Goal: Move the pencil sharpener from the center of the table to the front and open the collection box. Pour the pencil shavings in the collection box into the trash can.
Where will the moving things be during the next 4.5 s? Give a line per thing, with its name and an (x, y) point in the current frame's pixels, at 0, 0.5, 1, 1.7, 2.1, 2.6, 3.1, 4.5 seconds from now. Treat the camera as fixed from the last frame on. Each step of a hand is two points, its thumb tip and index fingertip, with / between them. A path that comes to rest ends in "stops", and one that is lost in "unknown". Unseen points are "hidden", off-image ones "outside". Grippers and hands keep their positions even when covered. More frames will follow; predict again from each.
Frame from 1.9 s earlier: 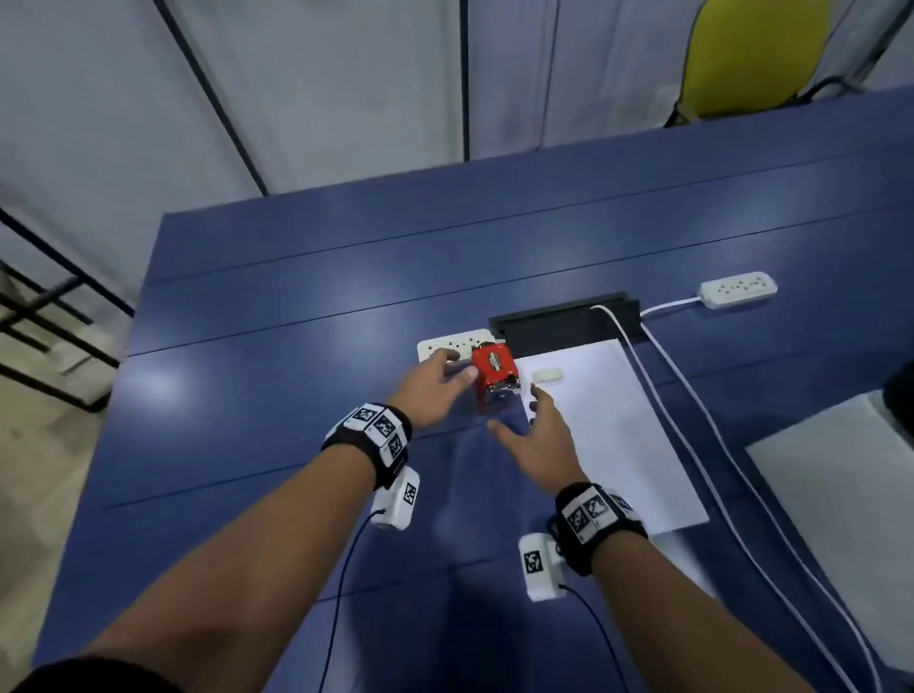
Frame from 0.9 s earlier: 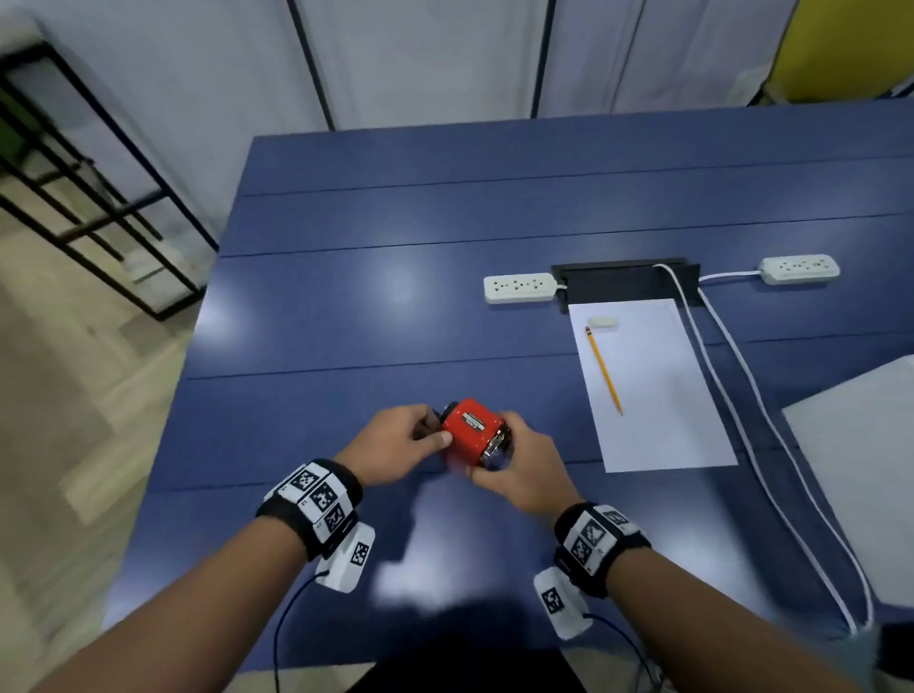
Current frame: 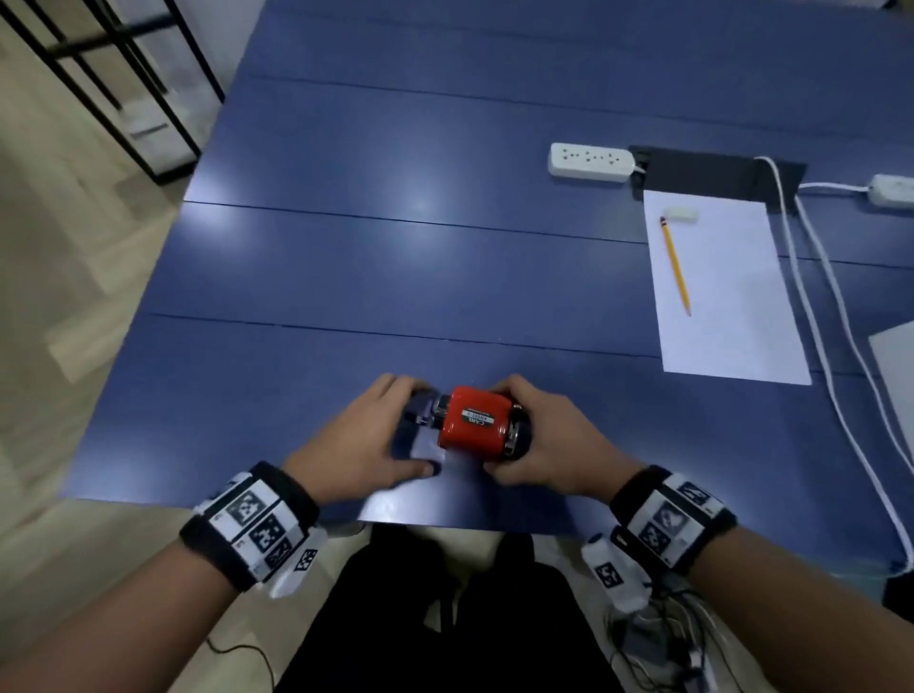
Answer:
red pencil sharpener: (478, 423) (479, 419) (476, 426) (475, 427) (482, 425) (481, 429) (478, 412) (484, 392)
clear plastic collection box: hidden hidden hidden hidden hidden (510, 447) (534, 466) (449, 492)
left hand: (442, 470)/(433, 394) (443, 465)/(418, 386) (461, 461)/(448, 436) (436, 448)/(414, 429) (460, 476)/(490, 394) (451, 462)/(486, 398) (460, 449)/(482, 381) (438, 523)/(434, 444)
right hand: (492, 471)/(488, 406) (491, 469)/(495, 412) (484, 463)/(491, 413) (496, 487)/(504, 395) (483, 467)/(506, 408) (487, 474)/(519, 431) (540, 501)/(573, 460) (454, 529)/(467, 464)

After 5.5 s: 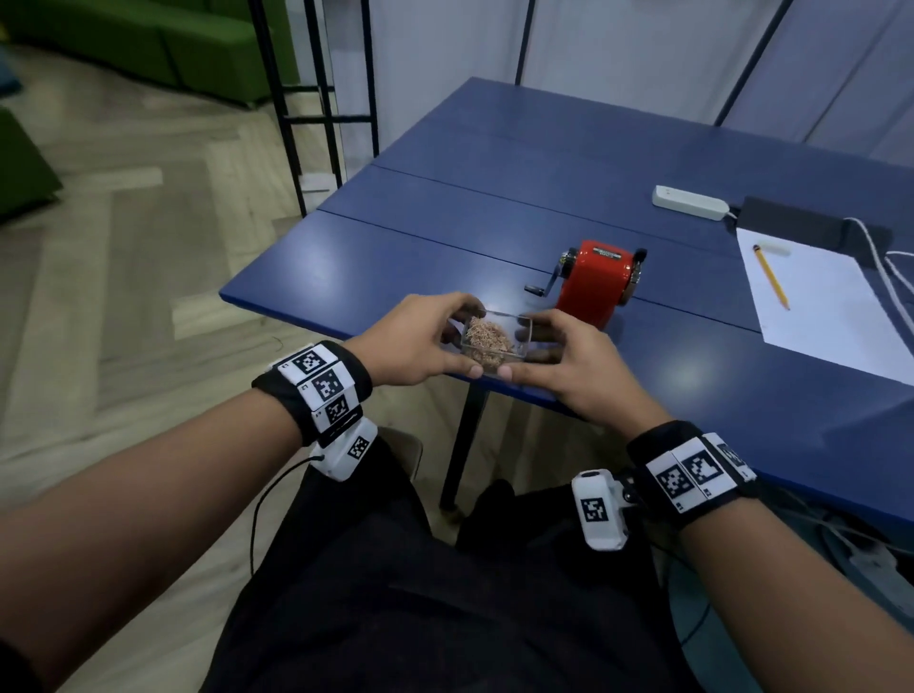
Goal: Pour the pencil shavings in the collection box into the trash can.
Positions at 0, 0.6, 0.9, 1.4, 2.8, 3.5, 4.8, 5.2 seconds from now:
clear plastic collection box: (493, 342) (391, 383) (347, 419) (373, 439) (381, 451) (380, 446) (376, 453) (373, 458)
left hand: (481, 373)/(481, 312) (379, 423)/(379, 354) (336, 454)/(341, 384) (303, 385)/(324, 363) (296, 393)/(313, 379) (301, 392)/(316, 379) stops
right hand: (500, 376)/(519, 321) (420, 375)/(410, 389) (373, 409)/(368, 418) (389, 436)/(382, 439) (384, 463)/(396, 444) (387, 461)/(393, 444) (390, 465)/(384, 445) (389, 465)/(381, 448)

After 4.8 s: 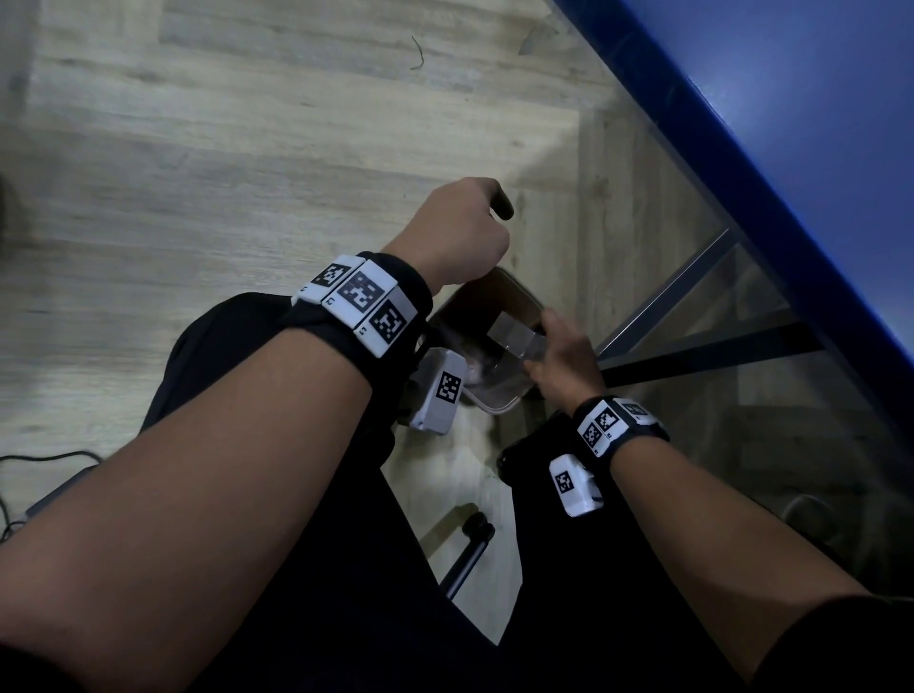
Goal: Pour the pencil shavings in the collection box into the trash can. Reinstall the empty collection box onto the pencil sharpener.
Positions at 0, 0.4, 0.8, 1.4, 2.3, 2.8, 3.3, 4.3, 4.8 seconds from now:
clear plastic collection box: (516, 337) (509, 342) (522, 342) (596, 380) outside outside outside outside outside
left hand: (481, 229)/(511, 211) (480, 236)/(513, 216) (488, 238)/(513, 232) (544, 411)/(594, 307) outside unknown
right hand: (527, 364)/(532, 334) (526, 364)/(527, 336) (527, 361)/(545, 336) (625, 375)/(608, 371) outside outside outside outside outside

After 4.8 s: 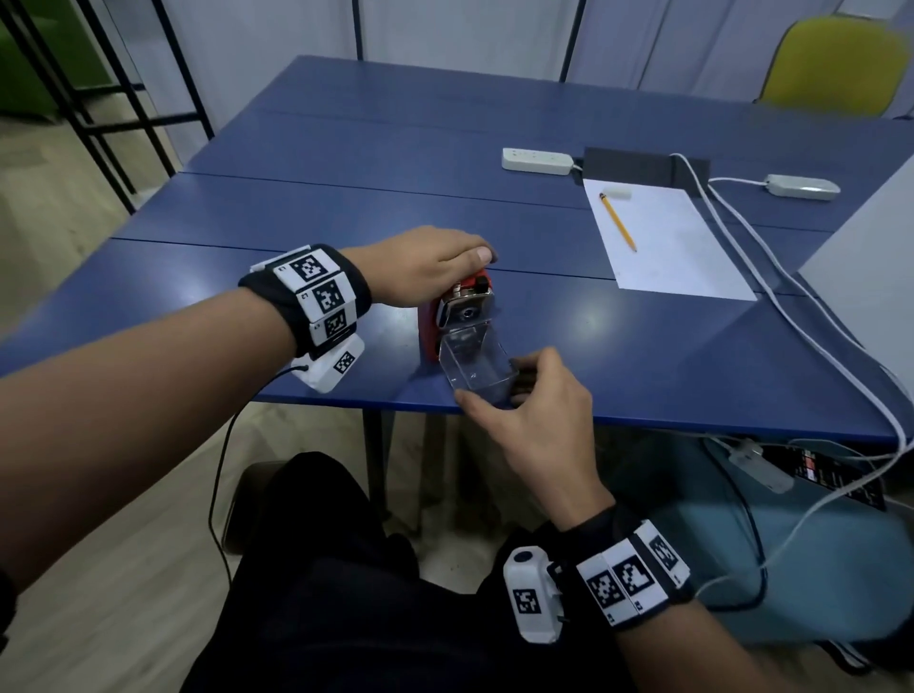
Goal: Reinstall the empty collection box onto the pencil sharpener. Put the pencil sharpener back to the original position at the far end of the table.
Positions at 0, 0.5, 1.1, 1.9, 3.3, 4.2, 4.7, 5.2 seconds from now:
red pencil sharpener: (457, 314) (457, 315) (461, 316) (460, 311) (458, 309) (459, 307) (462, 297) (468, 291)
clear plastic collection box: (477, 363) (476, 361) (472, 355) (473, 352) (467, 349) (470, 337) hidden hidden
left hand: (484, 251)/(487, 263) (484, 251)/(482, 268) (482, 250)/(475, 273) (472, 240)/(476, 238) (464, 240)/(457, 272) (465, 240)/(460, 269) (449, 237)/(447, 228) (430, 374)/(412, 312)
right hand: (457, 393)/(509, 366) (455, 384)/(504, 363) (448, 370)/(496, 354) (447, 371)/(492, 338) (485, 347)/(495, 333) (459, 347)/(487, 318) (419, 339)/(486, 279) (441, 320)/(495, 270)

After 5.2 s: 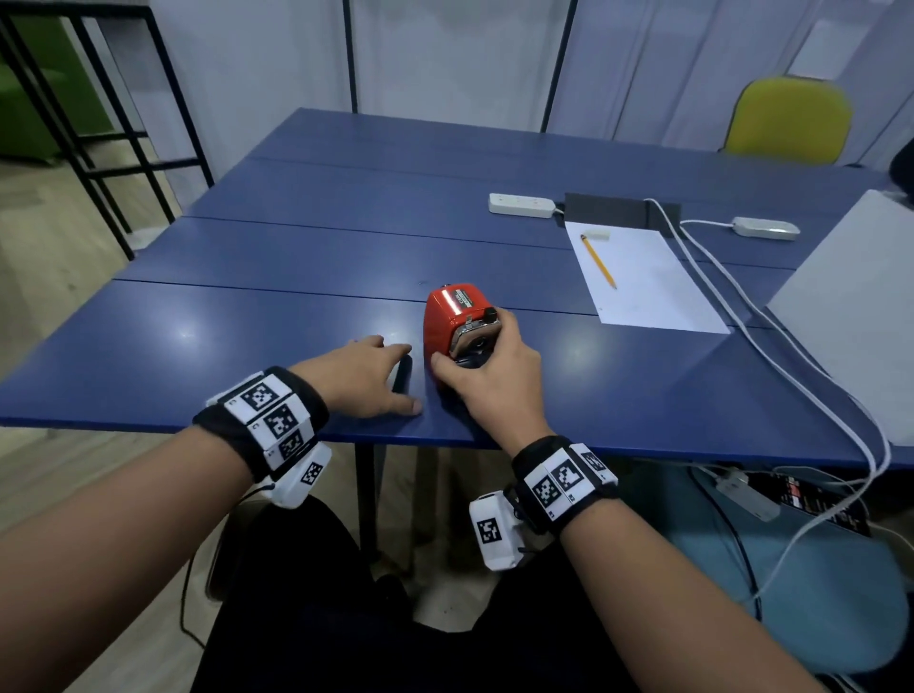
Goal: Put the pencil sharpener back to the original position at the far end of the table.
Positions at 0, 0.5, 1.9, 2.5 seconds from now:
red pencil sharpener: (460, 327) (546, 294) (555, 212) (551, 209)
left hand: (424, 407)/(406, 347) (428, 423)/(407, 360) (451, 388)/(419, 344) (434, 408)/(393, 407)
right hand: (434, 355)/(485, 308) (526, 307)/(561, 289) (537, 212)/(571, 206) (534, 218)/(570, 212)

